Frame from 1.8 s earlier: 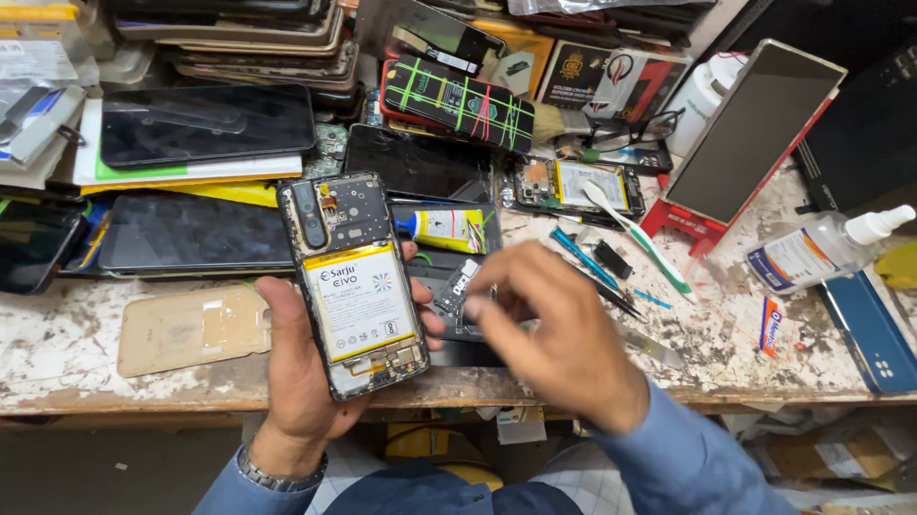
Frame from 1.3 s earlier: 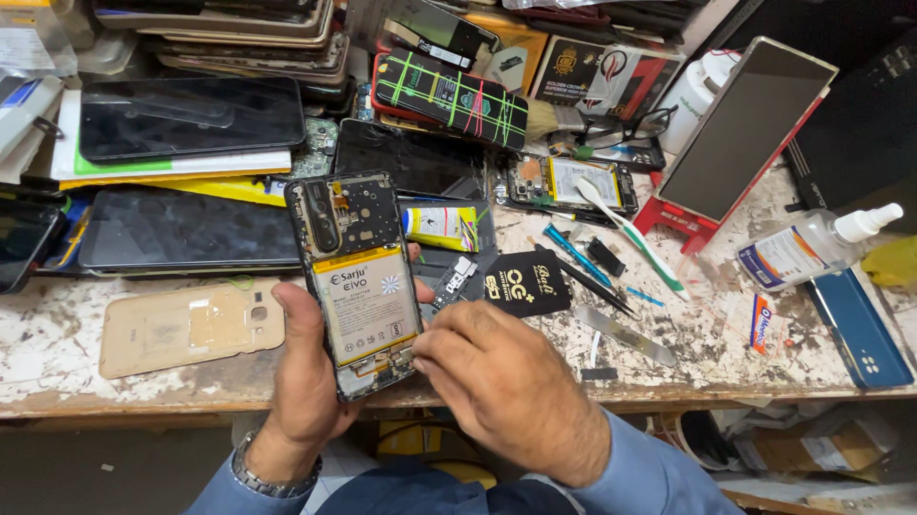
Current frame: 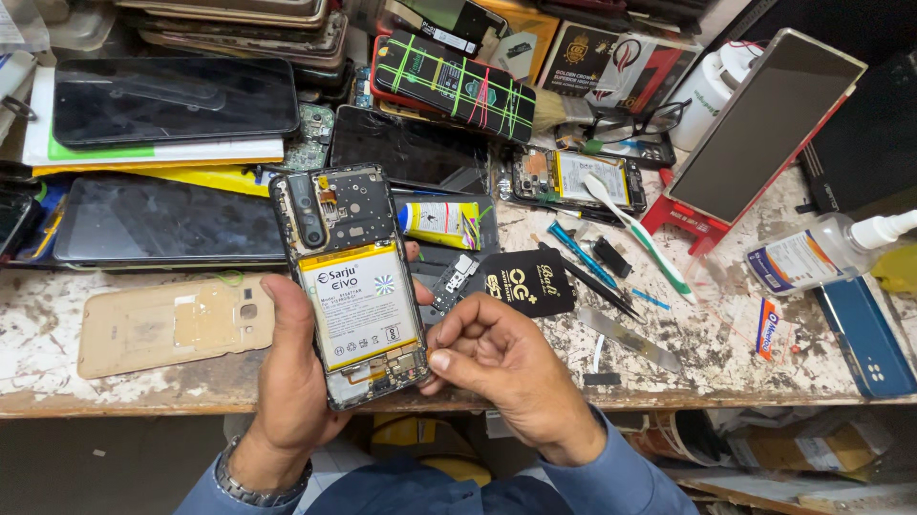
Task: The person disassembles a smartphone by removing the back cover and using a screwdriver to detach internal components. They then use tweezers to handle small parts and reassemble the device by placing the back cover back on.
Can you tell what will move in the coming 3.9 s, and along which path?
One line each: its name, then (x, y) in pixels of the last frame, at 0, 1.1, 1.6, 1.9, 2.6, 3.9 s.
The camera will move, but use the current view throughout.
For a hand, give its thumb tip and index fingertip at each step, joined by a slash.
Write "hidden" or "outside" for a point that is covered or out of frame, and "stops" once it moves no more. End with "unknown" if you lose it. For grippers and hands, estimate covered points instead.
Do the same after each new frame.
opened smartphone with exposed battery: (351, 285) (346, 283) (337, 282) (331, 283) (323, 274) (273, 203)
left hand: (264, 272)/(400, 254) (256, 282)/(389, 243) (244, 286)/(381, 239) (236, 281)/(379, 239) (227, 277)/(365, 235) (182, 205)/(317, 165)
right hand: (440, 354)/(441, 342) (432, 360)/(423, 322) (425, 354)/(420, 320) (421, 348)/(411, 317) (422, 344)/(411, 310) (602, 170)/(611, 143)

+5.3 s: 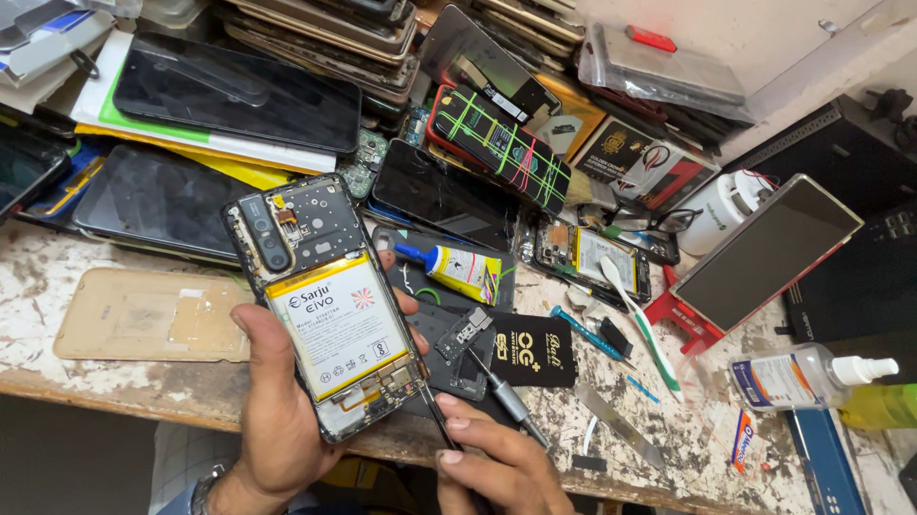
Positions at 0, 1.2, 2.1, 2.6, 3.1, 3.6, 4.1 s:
black tweezers: (450, 441) (433, 405) (448, 404) (437, 413) (435, 399) (440, 394) (438, 407)
left hand: (233, 307)/(375, 259) (251, 304)/(384, 268) (263, 298)/(385, 267) (262, 303)/(384, 269) (265, 302)/(387, 269) stops
right hand: (434, 457)/(450, 458) (417, 453)/(427, 452) (437, 453)/(450, 458) (419, 453)/(433, 453) (425, 445)/(432, 446) stops

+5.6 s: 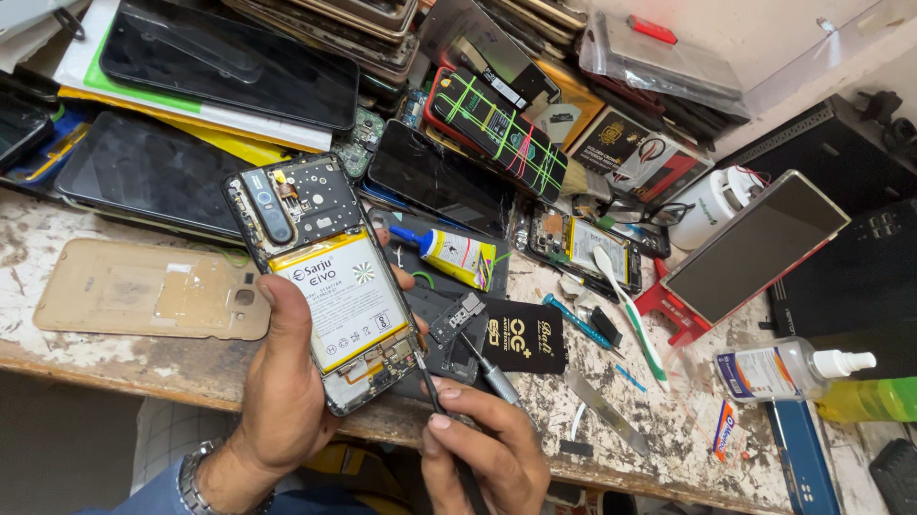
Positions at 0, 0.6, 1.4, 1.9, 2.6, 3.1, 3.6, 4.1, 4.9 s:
opened smartphone with exposed battery: (324, 282) (318, 284) (316, 283) (321, 287) (359, 296) (358, 302) (371, 302) (384, 303) (369, 301)
black tweezers: (450, 436) (459, 438) (457, 436) (497, 430) (466, 417) (423, 426) (423, 428) (471, 396) (505, 408)
left hand: (260, 277)/(380, 256) (268, 293)/(369, 244) (274, 297)/(373, 250) (269, 294)/(376, 249) (306, 307)/(405, 261) (322, 314)/(408, 271) (344, 325)/(421, 301) (357, 324)/(425, 310) (328, 309)/(412, 279)
right hand: (422, 429)/(441, 423) (429, 417)/(446, 412) (429, 414)/(445, 408) (460, 411)/(484, 397) (448, 397)/(452, 371) (461, 405)/(436, 358) (434, 377)/(441, 363) (442, 368)/(455, 367) (461, 384)/(466, 388)

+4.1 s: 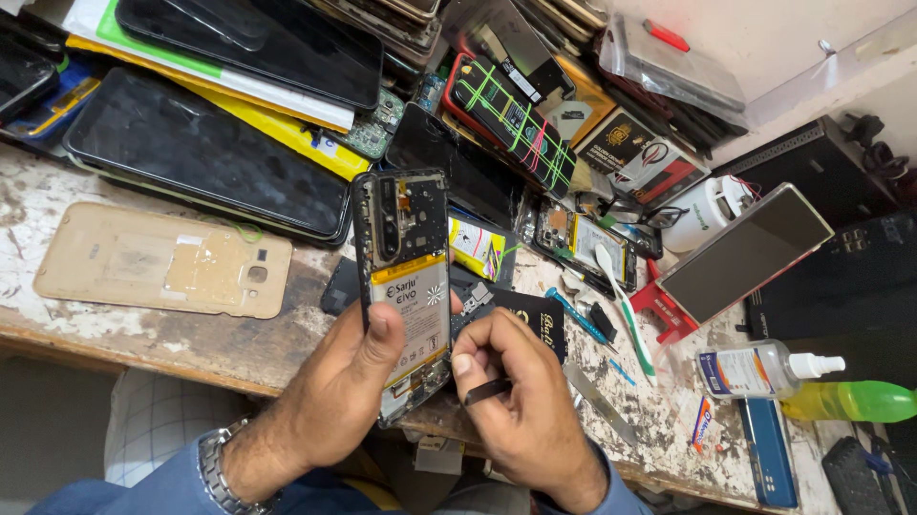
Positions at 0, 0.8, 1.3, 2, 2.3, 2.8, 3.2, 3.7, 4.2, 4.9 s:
opened smartphone with exposed battery: (405, 293) (390, 290) (385, 290) (391, 292) (385, 292) (398, 294) (394, 296) (362, 285) (368, 288) (376, 293)
black tweezers: (484, 391) (518, 402) (515, 420) (446, 443) (430, 445) (449, 442) (527, 434) (664, 386) (647, 395) (624, 408)
left hand: (384, 313)/(440, 301) (355, 297)/(429, 269) (350, 296)/(424, 260) (366, 312)/(426, 267) (363, 308)/(426, 273) (381, 310)/(437, 302) (367, 306)/(431, 282) (295, 264)/(417, 244) (303, 271)/(417, 247) (331, 289)/(423, 256)
right hand: (457, 361)/(468, 361) (474, 378)/(476, 382) (491, 382)/(503, 375) (458, 390)/(461, 357) (451, 394)/(449, 360) (459, 366)/(468, 357) (514, 366)/(515, 364) (652, 352)/(669, 354) (636, 350)/(644, 346) (603, 358)/(616, 359)

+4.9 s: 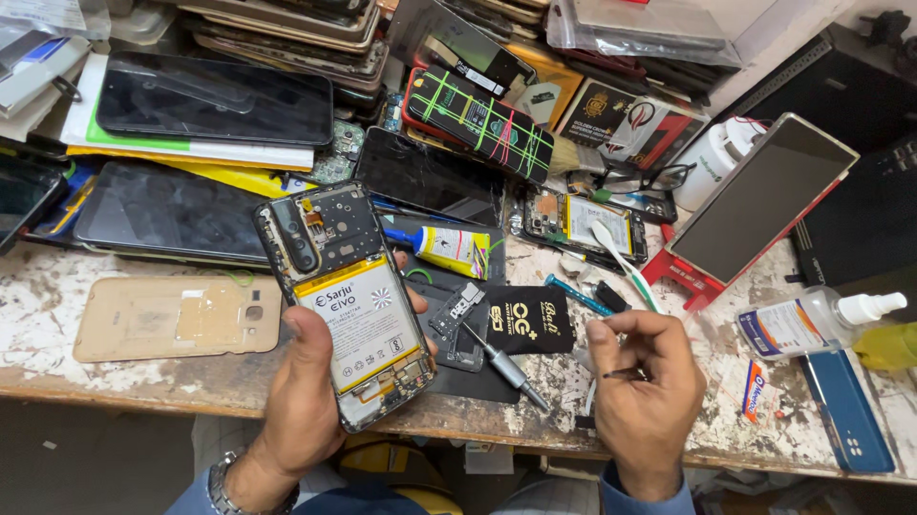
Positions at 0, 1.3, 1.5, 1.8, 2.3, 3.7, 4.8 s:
opened smartphone with exposed battery: (345, 305) (370, 303) (367, 304) (366, 304) (362, 305) (408, 305) (412, 312)
black tweezers: (626, 373) (502, 373) (509, 364) (512, 362) (511, 371) (670, 364) (670, 364)
left hand: (289, 308)/(394, 263) (308, 298)/(414, 290) (301, 294)/(414, 288) (300, 296)/(411, 280) (288, 283)/(409, 270) (396, 312)/(411, 269) (411, 310)/(416, 272)
right hand: (602, 327)/(616, 326) (454, 369)/(462, 340) (455, 371)/(463, 342) (456, 373)/(464, 344) (448, 379)/(459, 350) (549, 380)/(555, 347) (477, 423)/(448, 378)

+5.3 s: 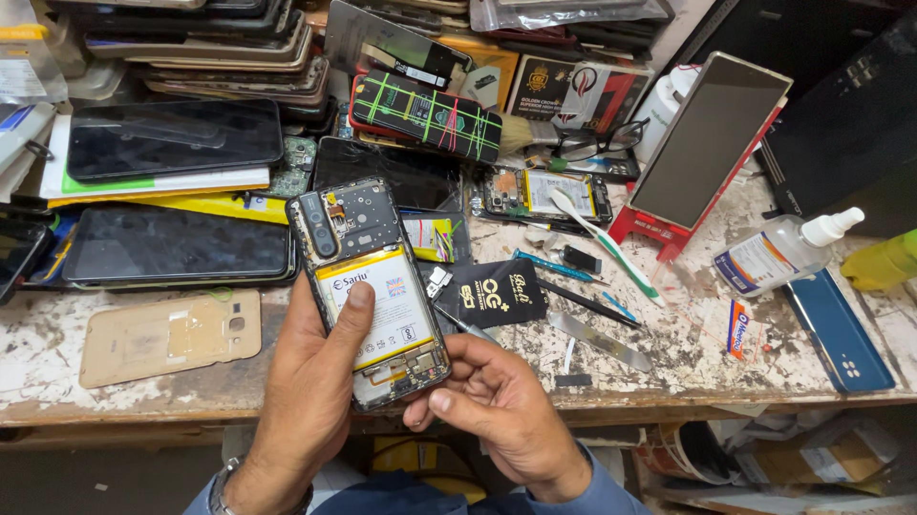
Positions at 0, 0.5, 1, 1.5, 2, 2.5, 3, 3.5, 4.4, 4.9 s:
opened smartphone with exposed battery: (368, 293) (371, 296) (343, 295) (367, 336) (376, 353) (369, 343) (381, 350) (373, 354) (367, 355) (338, 316)
glass screen protector: hidden hidden (343, 295) (367, 336) (376, 353) (369, 343) (382, 349) (386, 351) (382, 355) (392, 329)
left hand: (358, 288)/(367, 260) (363, 291)/(372, 261) (320, 270)/(380, 234) (350, 326)/(414, 317) (354, 346)/(424, 320) (340, 350)/(422, 309) (352, 369)/(425, 319) (342, 360)/(425, 314) (334, 343)/(421, 303) (312, 266)/(393, 267)
right hand: (436, 397)/(415, 354) (441, 396)/(419, 356) (401, 368)/(394, 349) (420, 272)/(411, 237) (422, 306)/(427, 264) (425, 288)/(433, 253) (419, 310)/(437, 266) (427, 322)/(436, 269) (427, 314)/(433, 271) (440, 281)/(444, 252)

